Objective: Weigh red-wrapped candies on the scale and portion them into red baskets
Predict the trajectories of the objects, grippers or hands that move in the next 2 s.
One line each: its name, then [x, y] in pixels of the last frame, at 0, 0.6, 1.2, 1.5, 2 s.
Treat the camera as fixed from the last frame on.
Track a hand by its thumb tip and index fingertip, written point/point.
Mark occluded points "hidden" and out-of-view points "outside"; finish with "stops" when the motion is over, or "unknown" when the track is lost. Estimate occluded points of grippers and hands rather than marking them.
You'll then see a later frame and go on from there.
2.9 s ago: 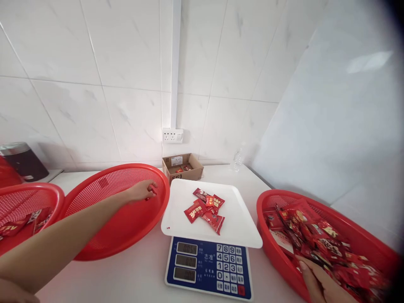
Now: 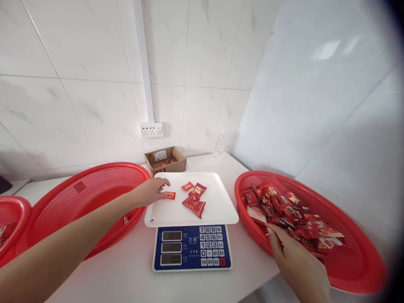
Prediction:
small orange-red candy: [170, 195] [152, 177] [134, 195] [134, 195] hidden
red candy packet with gold lettering: [198, 191] [198, 191] [202, 188] [202, 193] [168, 179]
long red candy packet: [194, 206] [194, 206] [200, 206] [202, 198] [169, 182]
left hand: [165, 191]/[170, 187] [147, 181]/[157, 176] [206, 224]/[210, 192] [209, 208]/[204, 196] [179, 184]/[170, 180]

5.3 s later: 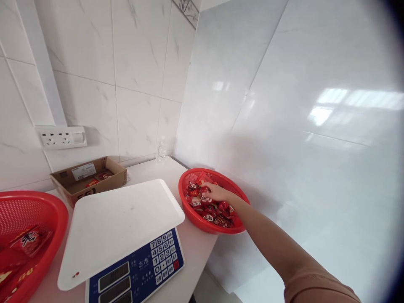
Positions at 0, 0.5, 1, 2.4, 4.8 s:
red candy packet with black and white logo: hidden [202, 195] [174, 197] [119, 217] [119, 217]
right hand: [204, 197]/[200, 188] [205, 197]/[200, 198] [178, 194]/[176, 192] [149, 206]/[136, 184] [198, 205]/[193, 201]

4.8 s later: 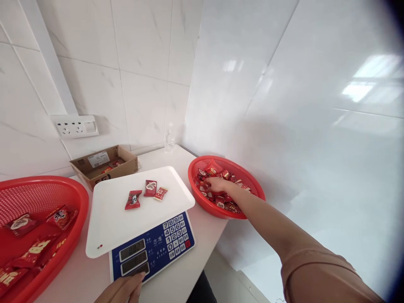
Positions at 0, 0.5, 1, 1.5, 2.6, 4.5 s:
large red candy packet: hidden hidden [190, 189] [152, 209] [152, 214] [152, 214]
slim red candy packet: hidden hidden [192, 169] [157, 182] [147, 200] [147, 203]
right hand: [208, 191]/[203, 187] [205, 185]/[207, 185] [188, 174]/[189, 173] [156, 186]/[154, 185] [163, 196]/[152, 193] [208, 174]/[206, 176]

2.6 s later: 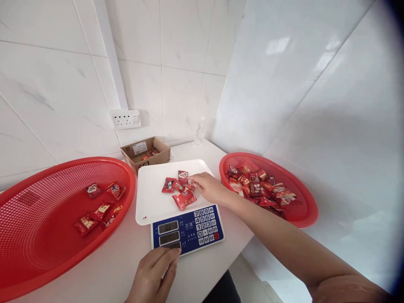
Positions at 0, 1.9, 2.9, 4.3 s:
small bright orange candy: hidden [240, 174] [196, 186] [190, 188]
left hand: [174, 259]/[182, 251] [175, 261]/[181, 253] [174, 275]/[182, 274] [178, 269]/[186, 269]
right hand: [195, 185]/[185, 181] [243, 170]/[240, 172] [202, 183]/[200, 178] [242, 200]/[240, 195]

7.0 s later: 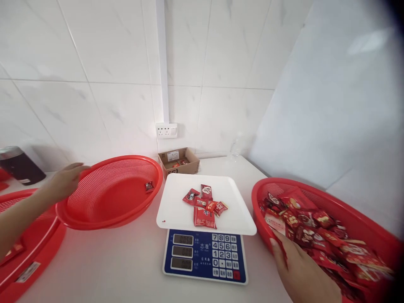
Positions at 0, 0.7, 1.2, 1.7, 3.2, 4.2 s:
red candy packet with black and white logo: [191, 197] [191, 197] [191, 197] [177, 218] [108, 186] [108, 186]
large red candy packet: [205, 218] [204, 203] [165, 169] [123, 211] stops
small bright orange candy: [211, 205] [211, 205] [211, 205] [211, 205] [211, 205] [157, 174]
left hand: [97, 170]/[105, 167] [207, 209]/[211, 189] [166, 171]/[164, 161] [175, 218]/[184, 215] [226, 199]/[220, 197] [163, 176]/[158, 176]

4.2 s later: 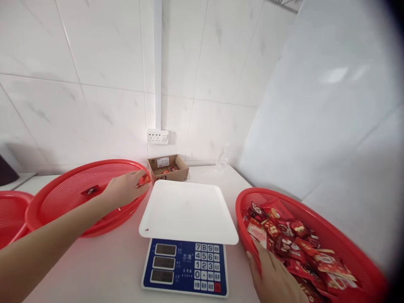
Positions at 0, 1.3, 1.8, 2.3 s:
small bright orange candy: [144, 180] [123, 196] stops
handful of red candy packets: hidden [272, 250] [291, 214] [207, 200]
right hand: [252, 254]/[255, 243] [278, 269]/[264, 254] [287, 217]/[290, 212] [205, 197]/[211, 191]

